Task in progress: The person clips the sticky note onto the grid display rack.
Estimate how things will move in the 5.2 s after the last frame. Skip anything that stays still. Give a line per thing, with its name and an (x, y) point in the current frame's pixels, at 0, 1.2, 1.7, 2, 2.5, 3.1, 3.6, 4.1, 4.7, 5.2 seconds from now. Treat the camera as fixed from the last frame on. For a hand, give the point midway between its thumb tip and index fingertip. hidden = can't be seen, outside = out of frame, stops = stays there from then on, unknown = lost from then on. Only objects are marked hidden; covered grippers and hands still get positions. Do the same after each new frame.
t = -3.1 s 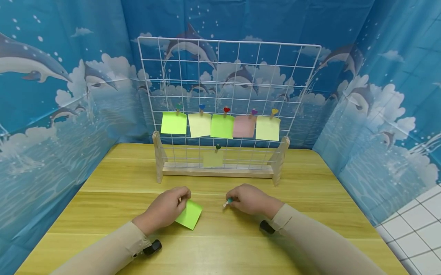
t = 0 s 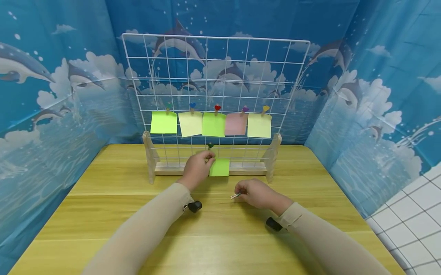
bright green sticky note: (219, 167) (227, 159) stops
small wooden clip with teal heart: (236, 196) (239, 194) (241, 176) (245, 160) (241, 152) (240, 150) (238, 148) (234, 147) (232, 146) (231, 146)
left hand: (222, 158) (227, 147) stops
right hand: (244, 197) (248, 194) (248, 177) (249, 162) (246, 152) (244, 149) (243, 148) (240, 148) stops

